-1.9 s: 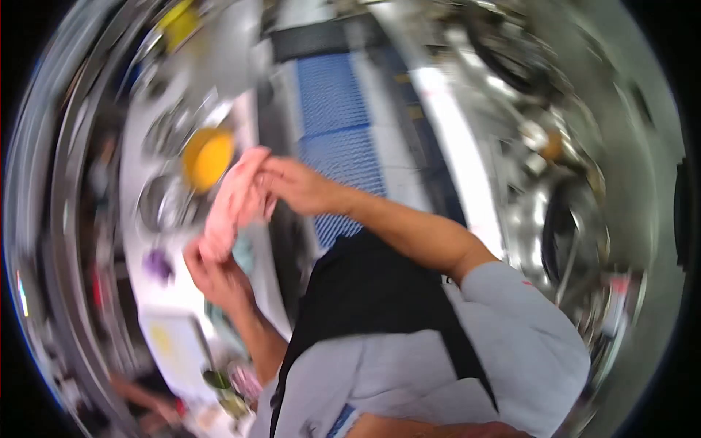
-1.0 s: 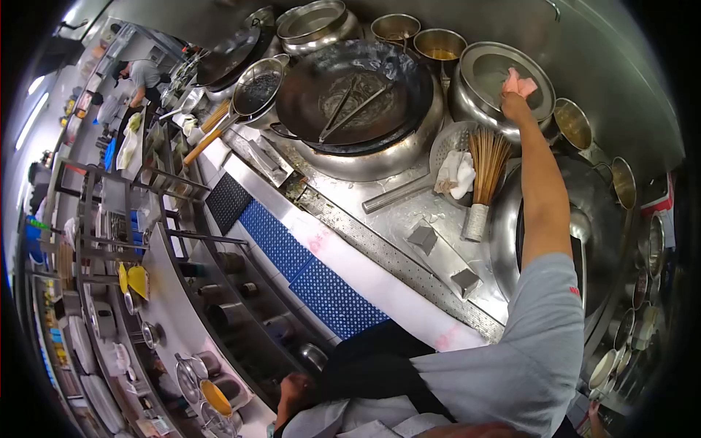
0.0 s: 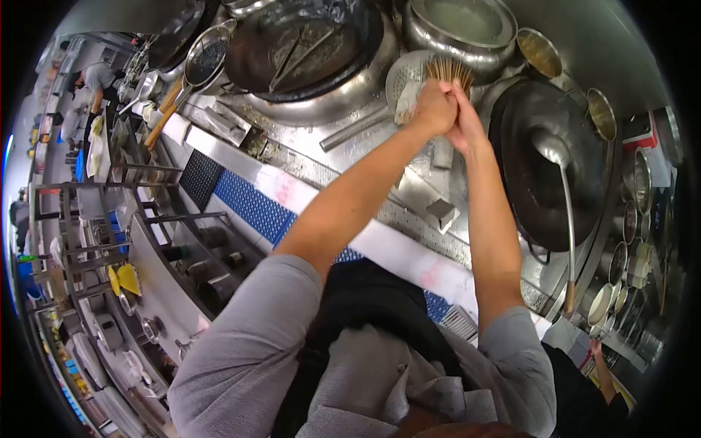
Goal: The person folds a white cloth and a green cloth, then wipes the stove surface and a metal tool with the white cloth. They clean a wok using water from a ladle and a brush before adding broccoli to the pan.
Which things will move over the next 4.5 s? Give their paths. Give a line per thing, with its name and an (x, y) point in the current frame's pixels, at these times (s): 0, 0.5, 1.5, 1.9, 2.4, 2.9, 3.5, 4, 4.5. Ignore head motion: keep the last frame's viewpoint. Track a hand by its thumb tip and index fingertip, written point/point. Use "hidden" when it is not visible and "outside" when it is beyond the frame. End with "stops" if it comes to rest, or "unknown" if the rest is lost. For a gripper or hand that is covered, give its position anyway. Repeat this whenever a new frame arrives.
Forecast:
pink cloth: (453, 73) (451, 127) (433, 222) (416, 282) (375, 349) (395, 355) (415, 347) (421, 348) (429, 339)
left hand: (451, 93)/(443, 88) (433, 106)/(437, 93) unknown
right hand: (454, 82)/(438, 78) (430, 125)/(440, 125) unknown

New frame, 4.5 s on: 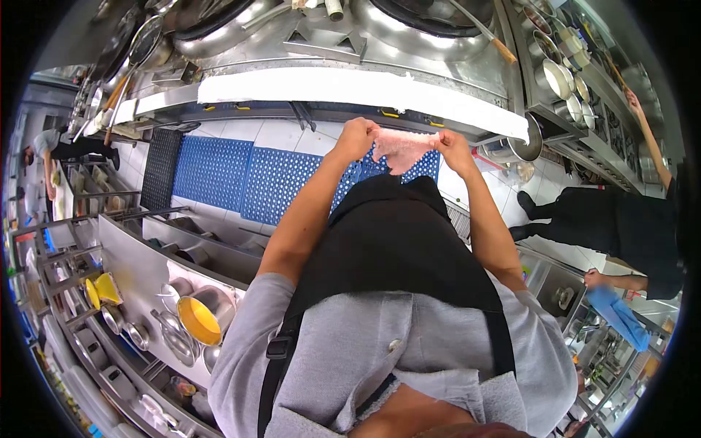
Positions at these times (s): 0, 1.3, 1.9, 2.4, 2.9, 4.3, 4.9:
pink cloth: (402, 148) (428, 92) (427, 86) (425, 84) (422, 65) stops
metal wok rest with angled tabs: (324, 44) (324, 44) (324, 44) (324, 44) (323, 44) (413, 90) (416, 90)
left hand: (373, 131)/(375, 129) (398, 80)/(399, 82) (410, 80)/(410, 64) (410, 99)/(414, 68) (291, 41)/(286, 41) (393, 80)/(372, 80) (395, 80)/(373, 75)
right hand: (431, 142)/(433, 143) (451, 94)/(453, 97) (441, 89)/(445, 73) (443, 109)/(437, 77) (360, 48)/(359, 51) (456, 101)/(450, 103) (457, 102)/(451, 103)

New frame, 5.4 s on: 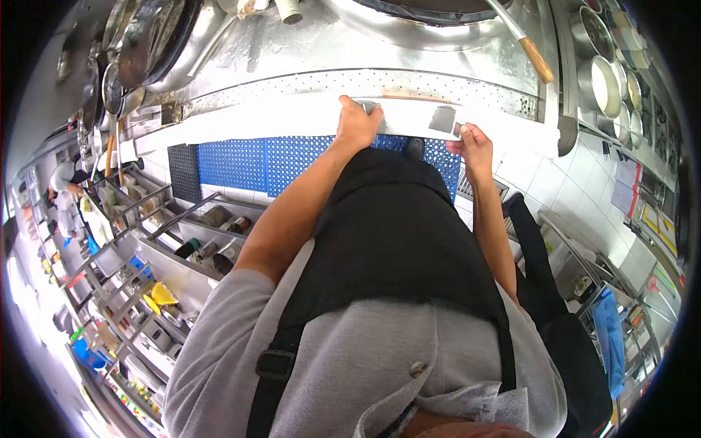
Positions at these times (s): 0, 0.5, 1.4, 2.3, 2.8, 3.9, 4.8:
metal wok rest with angled tabs: (409, 116) (398, 126) (421, 105) (406, 123) (409, 118) (411, 117) (430, 118)
left hand: (379, 109)/(348, 105) (374, 100)/(344, 78) (377, 87)/(384, 73) (353, 104)/(355, 99) (360, 125)/(363, 130) (373, 117)/(368, 120) (382, 95)/(373, 75)
right hand: (463, 128)/(456, 124) (429, 133)/(441, 110) (375, 128)/(378, 90) (456, 145)/(471, 120) (450, 131)/(452, 114) (453, 131)/(449, 110) (389, 135)/(391, 104)

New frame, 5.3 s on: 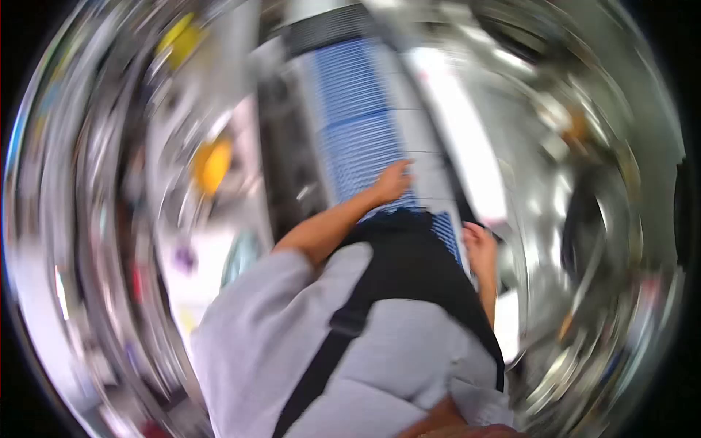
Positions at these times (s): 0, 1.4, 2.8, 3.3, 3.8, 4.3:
left hand: (412, 177)/(410, 162) (342, 193)/(344, 188) outside outside outside outside
right hand: (466, 235)/(467, 227) (561, 93)/(559, 91) (427, 26)/(430, 29) outside/(371, 2) outside outside

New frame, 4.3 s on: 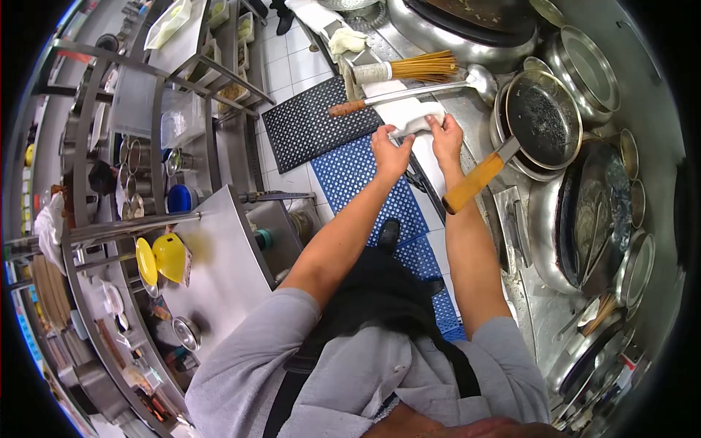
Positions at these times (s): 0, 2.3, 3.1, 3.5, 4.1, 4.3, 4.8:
long metal wok rest: (512, 230) (520, 245) (502, 307) (497, 300) (497, 297) (504, 298) (510, 312)
long white towel: (410, 116) hidden (439, 153) stops
left hand: (409, 137)/(392, 130) (507, 208)/(506, 201) (494, 280)/(494, 276) (491, 275)/(489, 263) (484, 288)/(509, 268) (484, 290)/(516, 264) (538, 338)/(551, 328)
right hand: (428, 117)/(430, 116) (527, 274)/(530, 271) (509, 330)/(503, 330) (506, 325)/(501, 325) (502, 320)/(520, 309) (502, 331)/(529, 317) (599, 315)/(599, 317)

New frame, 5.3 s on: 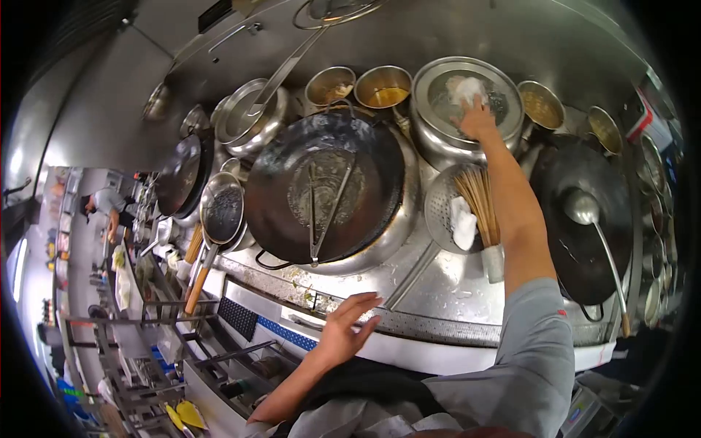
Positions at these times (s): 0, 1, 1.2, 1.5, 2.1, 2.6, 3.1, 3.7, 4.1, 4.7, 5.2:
white wiping cloth: (468, 92) (483, 301) (478, 332) (487, 327) (502, 318) (547, 366) (532, 363) (548, 351) (554, 357) (563, 367) (519, 370)
left hand: (379, 320)/(381, 301) (458, 316)/(482, 290) (471, 316)/(503, 309) (468, 304)/(468, 293) (497, 329)/(492, 317) (493, 378)/(499, 366) (497, 380)/(505, 371) (541, 355)/(547, 354) (544, 359)/(547, 360) (477, 386)/(480, 378) (458, 410)/(461, 404)
right hand: (465, 114)/(467, 101) (478, 300)/(478, 280) (468, 333)/(468, 331) (475, 302)/(479, 298) (528, 345)/(530, 333) (537, 371)/(554, 359) (534, 372)/(530, 364) (523, 377)/(538, 353) (530, 368)/(538, 351) (553, 371)/(565, 358) (507, 387)/(510, 372)

